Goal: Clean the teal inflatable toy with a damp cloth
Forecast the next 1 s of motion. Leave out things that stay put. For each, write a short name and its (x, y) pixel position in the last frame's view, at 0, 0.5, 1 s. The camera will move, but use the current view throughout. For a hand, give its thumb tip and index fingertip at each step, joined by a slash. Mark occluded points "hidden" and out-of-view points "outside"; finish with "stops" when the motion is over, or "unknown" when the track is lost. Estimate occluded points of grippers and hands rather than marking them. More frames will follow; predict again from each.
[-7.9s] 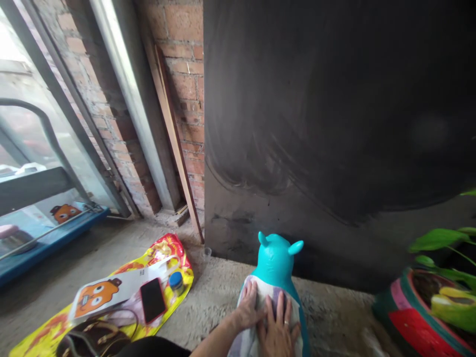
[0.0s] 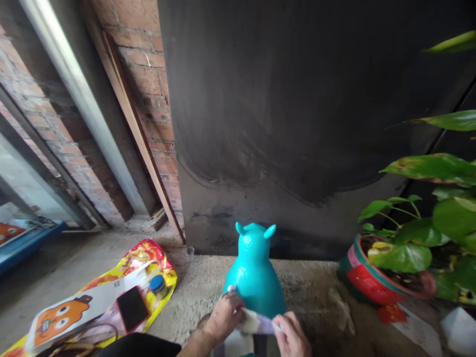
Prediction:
white cloth with purple stripes: (254, 327) (251, 344) (251, 350)
left hand: (239, 314)/(246, 313) outside/(226, 348) outside/(216, 345)
right hand: (277, 327)/(271, 327) outside/(277, 350) (287, 356)/outside

